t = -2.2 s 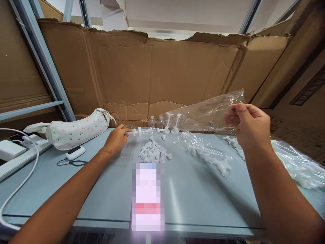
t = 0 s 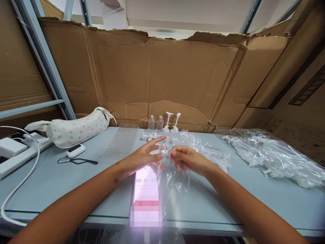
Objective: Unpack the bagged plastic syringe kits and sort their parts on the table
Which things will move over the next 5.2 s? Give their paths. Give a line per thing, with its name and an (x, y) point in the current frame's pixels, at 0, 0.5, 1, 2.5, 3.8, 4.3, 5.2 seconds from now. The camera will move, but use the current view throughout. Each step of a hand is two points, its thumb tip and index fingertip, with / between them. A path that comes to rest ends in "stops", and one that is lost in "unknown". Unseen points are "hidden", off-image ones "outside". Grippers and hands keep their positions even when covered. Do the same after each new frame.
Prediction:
clear plastic bag: (170, 173) (163, 173) (164, 170) (165, 139) (160, 135) (154, 132) (154, 146)
left hand: (166, 157)/(167, 138) (155, 150)/(155, 136) (149, 141)/(148, 128) (154, 152)/(161, 149) (145, 153)/(154, 147) (144, 147)/(150, 143) (149, 151)/(159, 150)
right hand: (171, 152)/(172, 159) (173, 153)/(165, 140) (173, 158)/(164, 151) (173, 153)/(166, 148) (170, 154)/(164, 146) (175, 150)/(168, 142) (171, 151)/(166, 153)

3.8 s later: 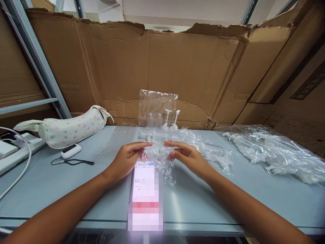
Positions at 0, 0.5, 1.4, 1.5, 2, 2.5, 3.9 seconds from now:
clear plastic bag: (158, 132) (153, 129) (153, 143) (156, 145) (158, 145) (158, 143) (160, 152)
left hand: (143, 151)/(153, 145) (142, 146)/(148, 141) (147, 150)/(158, 148) (147, 157)/(160, 150) (161, 166)/(163, 151) (152, 148)/(157, 151) (148, 157)/(161, 152)
right hand: (170, 152)/(164, 144) (175, 148)/(168, 140) (171, 149)/(166, 152) (171, 148)/(167, 148) (172, 147)/(168, 139) (172, 147)/(168, 147) (168, 159)/(162, 160)

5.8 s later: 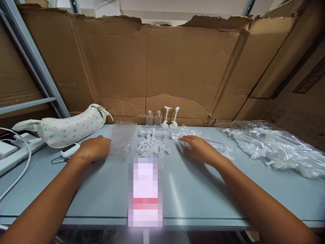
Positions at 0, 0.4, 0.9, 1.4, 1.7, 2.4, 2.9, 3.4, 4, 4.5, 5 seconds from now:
clear plastic bag: (121, 140) (121, 140) (116, 135) stops
clear syringe barrel: (160, 134) (160, 134) (160, 134) (155, 130) (161, 118) (158, 137) (156, 143) (157, 144) (146, 137) stops
white syringe plunger: (146, 133) (146, 133) (146, 133) (142, 131) (144, 103) (182, 136) (185, 139) (186, 137) (204, 118) (186, 120) (181, 117)
clear plastic bag: (206, 144) (218, 143) (217, 145) stops
left hand: (110, 146)/(111, 147) (123, 143)/(124, 135) (132, 142)/(132, 136) (131, 137)/(133, 130) (137, 139)/(140, 135) (141, 142)/(143, 143) (148, 152)/(143, 145) (145, 149)/(143, 147) (140, 142)/(136, 138) (138, 143)/(138, 138) (137, 143)/(137, 137)
right hand: (185, 147)/(179, 139) (203, 141)/(195, 136) (174, 137)/(168, 130) (162, 133)/(156, 127) (163, 125)/(162, 107) (183, 130)/(173, 130) (175, 135)/(166, 135) (177, 134)/(167, 131) (203, 110)/(199, 115) (183, 115)/(183, 117) (178, 117)/(178, 119)

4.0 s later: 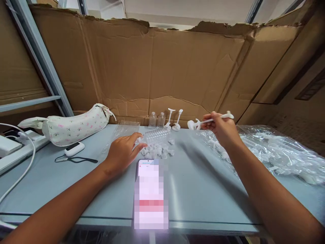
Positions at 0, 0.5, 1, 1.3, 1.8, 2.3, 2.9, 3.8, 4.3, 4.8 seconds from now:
clear syringe barrel: (155, 138) (156, 141) (154, 139) (173, 151) (169, 153) (165, 148) (165, 147) (184, 128) (183, 124) (148, 120)
white syringe plunger: (209, 121) (190, 122) (186, 120) stops
left hand: (146, 143)/(141, 139) (143, 144)/(143, 139) (142, 143)/(142, 138) (157, 153)/(153, 147) (151, 150)/(150, 158) (152, 151)/(150, 146) (149, 147)/(147, 153) (143, 142)/(137, 149) (142, 146)/(138, 148) (144, 144)/(143, 141)
right hand: (208, 113)/(204, 118) (187, 118)/(186, 119) (182, 119)/(182, 121) (175, 131)/(163, 144) (167, 157)/(157, 145) (167, 157)/(162, 139) (168, 151)/(164, 140) (181, 133)/(183, 122) (181, 128)/(184, 124) (146, 124)/(150, 120)

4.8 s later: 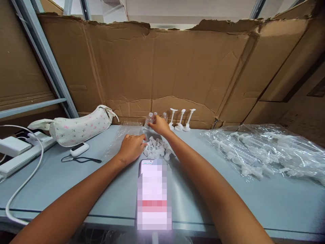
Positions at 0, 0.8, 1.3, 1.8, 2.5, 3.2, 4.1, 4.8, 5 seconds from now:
clear plastic bag: (231, 150) (231, 150) (232, 150) (228, 144) (190, 148) (192, 150) (192, 154) (172, 150) (172, 150)
clear syringe with white plunger: hidden hidden hidden (232, 146) (189, 150) (187, 153) (186, 153) (180, 135) (178, 130)
left hand: (146, 144)/(146, 141) (143, 145)/(145, 137) (145, 144)/(148, 138) (148, 144)/(151, 141) (184, 185)/(186, 155) (163, 147)/(161, 145) (163, 151)/(176, 152) (165, 157)/(178, 143) (167, 153)/(176, 144)
right hand: (149, 124)/(153, 121) (157, 124)/(158, 119) (227, 133)/(231, 138) (227, 128)/(225, 134) (193, 136)/(190, 140) (188, 141)/(187, 146) (187, 146)/(182, 145) (177, 147)/(171, 144) (177, 147)/(170, 144)

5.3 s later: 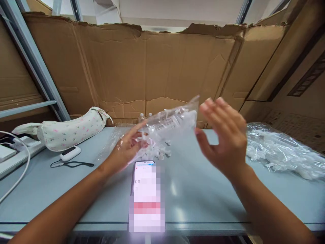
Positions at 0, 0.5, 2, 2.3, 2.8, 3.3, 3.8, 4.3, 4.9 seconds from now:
clear plastic bag: (160, 127) (162, 125) (184, 114) (195, 109) (208, 110) (205, 107) (199, 114) (196, 114) (181, 138)
clear syringe with white plunger: (168, 124) (160, 123) (153, 131) (153, 129) (152, 128) (154, 132) (157, 134) (157, 134) hidden
left hand: (149, 141)/(147, 123) (149, 139)/(149, 128) (144, 142)/(144, 133) (143, 140)/(144, 131) (140, 131)/(143, 129) (143, 129)/(145, 127) (168, 174)/(165, 157) (169, 156)/(165, 146) (154, 146)/(154, 146)
right hand: (194, 130)/(195, 109) (188, 125)/(186, 129) (205, 117)/(206, 120) (221, 112)/(223, 114) (233, 114)/(235, 114) (237, 112)/(237, 115) (230, 113)/(231, 117) (229, 114)/(230, 117) (204, 120)/(207, 123)

